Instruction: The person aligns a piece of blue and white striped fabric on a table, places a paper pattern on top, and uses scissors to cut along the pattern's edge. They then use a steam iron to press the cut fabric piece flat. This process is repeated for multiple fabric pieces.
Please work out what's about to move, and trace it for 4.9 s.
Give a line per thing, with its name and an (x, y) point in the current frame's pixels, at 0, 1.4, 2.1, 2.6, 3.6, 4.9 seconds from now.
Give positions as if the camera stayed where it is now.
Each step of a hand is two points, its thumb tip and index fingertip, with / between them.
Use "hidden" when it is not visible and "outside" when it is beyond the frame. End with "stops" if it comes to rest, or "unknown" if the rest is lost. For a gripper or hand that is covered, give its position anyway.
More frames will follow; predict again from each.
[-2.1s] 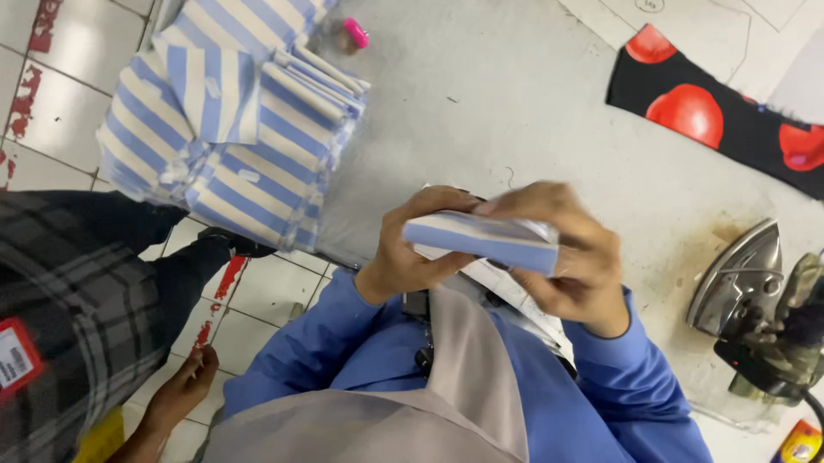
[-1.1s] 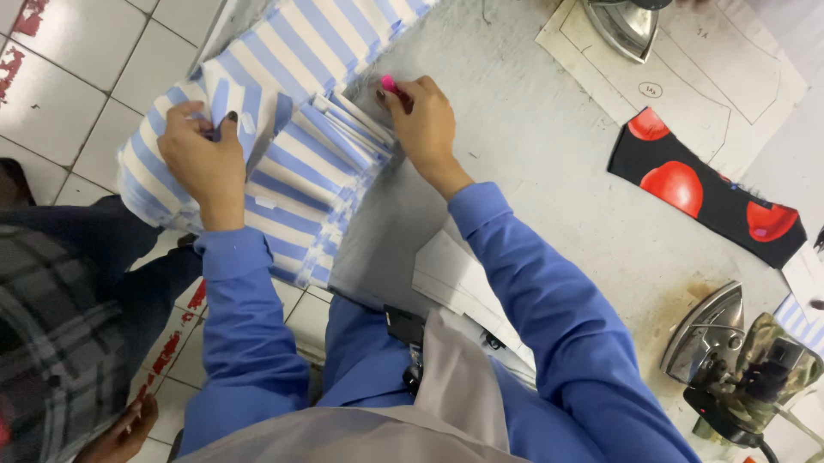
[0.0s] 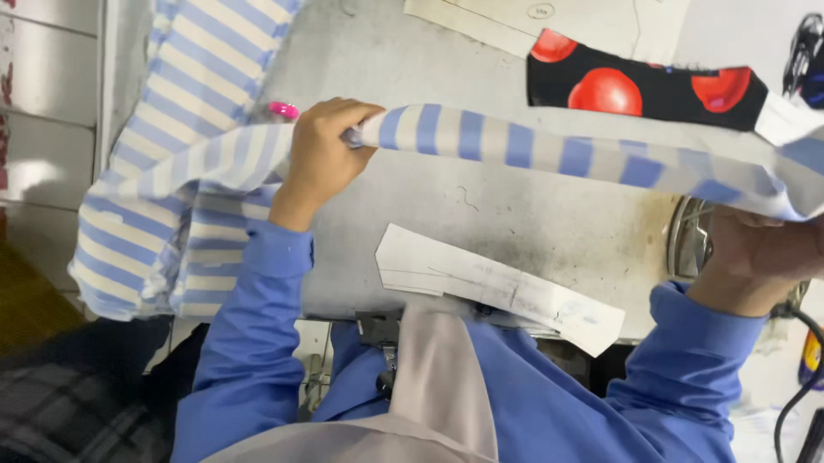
blue and white striped collar piece: (566, 152) (487, 223) (519, 204) (504, 203) (515, 203) (521, 181)
loose blue and white striped fabric strip: (200, 165) (304, 168) (304, 168) (304, 168) (267, 146) (288, 155)
white paper collar pattern: (496, 286) (496, 286) (496, 286) (496, 286) (496, 286) (505, 204)
left hand: (373, 131)/(385, 119) (381, 185)/(368, 183) (398, 167)/(393, 163) (382, 161)/(379, 158) (312, 144)/(304, 114) (403, 191)/(381, 189)
right hand: outside/(815, 172) (650, 284)/(647, 266) (668, 237)/(679, 234) (650, 231)/(660, 230) (639, 263)/(655, 245) (651, 235)/(663, 227)

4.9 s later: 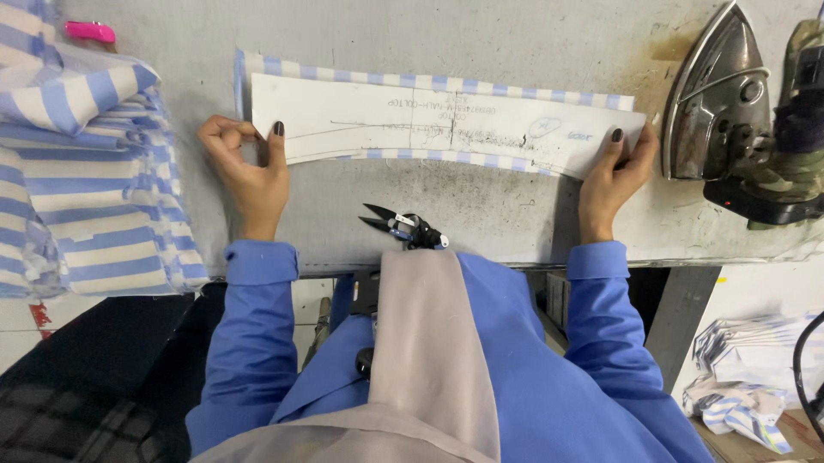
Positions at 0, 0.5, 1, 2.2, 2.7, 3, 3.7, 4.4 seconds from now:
left hand: (275, 123)/(238, 124) (277, 122)/(243, 122) (256, 120)/(238, 122) (255, 118)/(247, 132) (255, 118)/(250, 134) (260, 113)/(255, 131) (257, 121)/(256, 136) (257, 121)/(257, 136)
right hand: (622, 133)/(639, 119) (624, 137)/(631, 128) (620, 135)/(630, 124) (629, 136)/(633, 140) (621, 139)/(627, 144) (620, 144)/(626, 140) (617, 142)/(624, 142) (607, 177)/(620, 166)

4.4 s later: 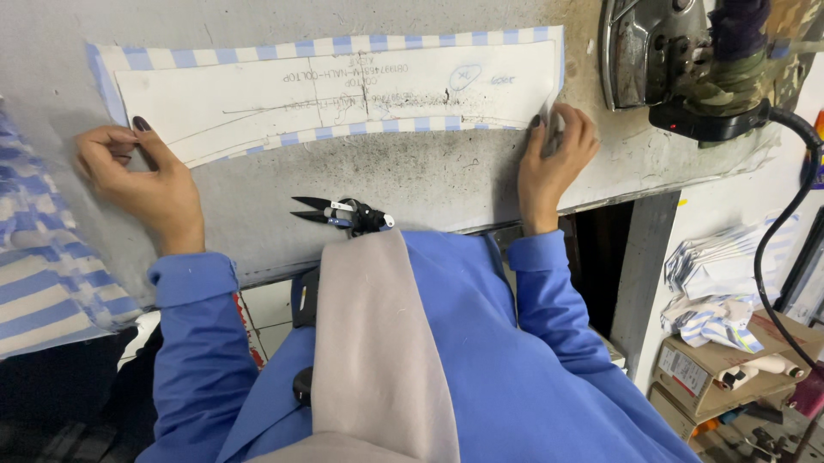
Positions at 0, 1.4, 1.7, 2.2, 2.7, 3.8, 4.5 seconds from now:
left hand: (131, 129)/(133, 147) (135, 127)/(100, 118) (140, 130)/(97, 131) (141, 126)/(94, 135) (142, 124)/(104, 136) (171, 116)/(97, 105) (174, 116)/(98, 109)
right hand: (543, 122)/(554, 108) (510, 113)/(525, 88) (511, 113)/(527, 88) (513, 118)/(532, 87) (582, 134)/(598, 102) (511, 132)/(508, 108) (514, 132)/(510, 105)

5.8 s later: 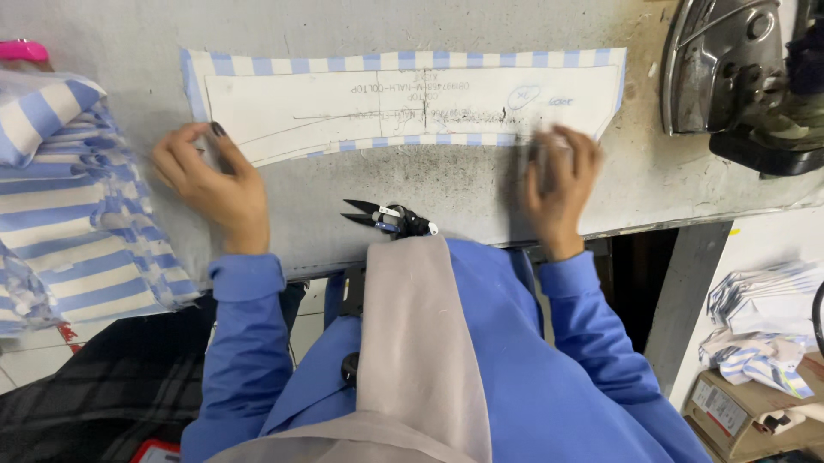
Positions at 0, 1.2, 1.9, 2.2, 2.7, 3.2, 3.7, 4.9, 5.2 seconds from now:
blue and white striped collar piece: (406, 62) (406, 62) (406, 62) (406, 62) (380, 71) (381, 70) (422, 68) stops
black thread snip scissors: (391, 220) (534, 203) (517, 194) (512, 192) (517, 187) (515, 189) (513, 190) (517, 190) (505, 191)
left hand: (213, 134)/(206, 132) (448, 162)/(455, 127) (500, 177)/(506, 131) (499, 173)/(504, 131) (508, 62)/(504, 49) (516, 54)/(502, 45) (497, 54)/(487, 36) (505, 150)/(521, 136) (509, 160)/(515, 148)
right hand: (536, 162)/(537, 133) (552, 188)/(515, 193) (528, 175)/(503, 205) (523, 168)/(499, 203) (533, 166)/(506, 200) (527, 171)/(503, 206) (525, 172)/(502, 207) (531, 173)/(502, 202) (518, 178)/(498, 205)

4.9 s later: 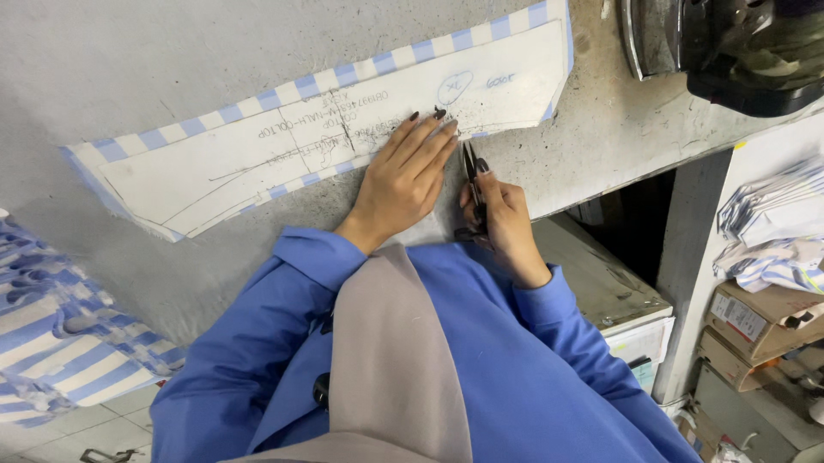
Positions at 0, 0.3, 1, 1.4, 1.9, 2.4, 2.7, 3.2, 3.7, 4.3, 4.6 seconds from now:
black thread snip scissors: (474, 185) (466, 180) (462, 182) (461, 182) (460, 180) (433, 205) (332, 241) (301, 239) stops
left hand: (444, 157)/(458, 138) (450, 169)/(455, 153) (453, 161)/(454, 153) (452, 162)/(453, 152) (453, 165)/(457, 153) (332, 207)/(340, 189) (246, 237)/(242, 207) (244, 232)/(245, 203) (241, 228)/(248, 202) (237, 234)/(241, 203) (236, 235)/(238, 203)
right hand: (484, 166)/(461, 201) (476, 165)/(462, 196) (473, 165)/(459, 200) (472, 164)/(461, 201) (474, 158)/(466, 199) (436, 187)/(415, 211) (323, 225)/(315, 252) (299, 219)/(291, 252) (299, 218)/(294, 253) stops

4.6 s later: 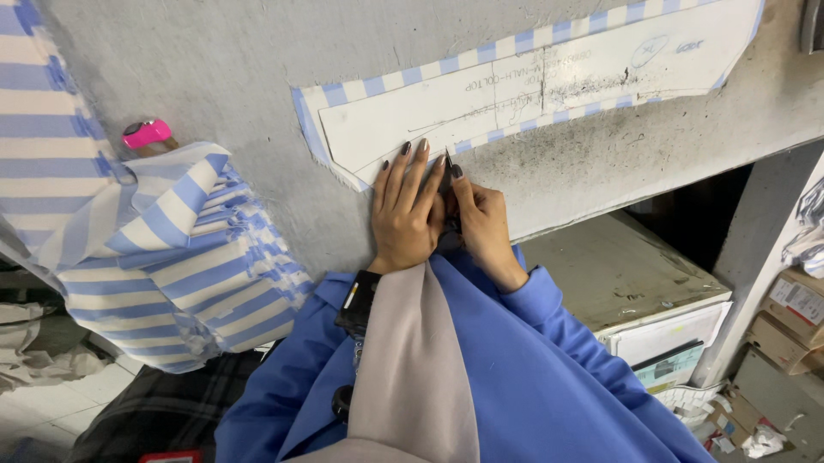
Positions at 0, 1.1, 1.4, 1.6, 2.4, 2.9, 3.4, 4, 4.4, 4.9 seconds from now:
blue and white striped collar piece: (528, 42) (528, 42) (522, 36) (515, 39) (493, 50) (497, 52) (504, 55) (494, 50) stops
black thread snip scissors: (449, 195) (547, 198) stops
metal steam iron: (815, 23) (815, 23) (815, 23) (815, 23) outside (663, 145) (641, 98) (689, 92) (624, 129) (629, 95)
left hand: (434, 187)/(445, 156) (490, 153)/(501, 142) (585, 136)/(587, 111) (603, 119)/(599, 102) (587, 102)/(584, 89) (591, 106)/(591, 90) (569, 138)/(557, 120) (547, 111)/(544, 100) (547, 113)/(546, 102) (518, 128)/(516, 131)
right hand: (460, 176)/(452, 214) (638, 126)/(630, 117) (633, 88)/(635, 95) (641, 89)/(645, 93) outside (687, 201)/(690, 166) (665, 152)/(685, 112) (740, 134)/(759, 101) (642, 198)/(670, 166) (646, 155)/(668, 120)

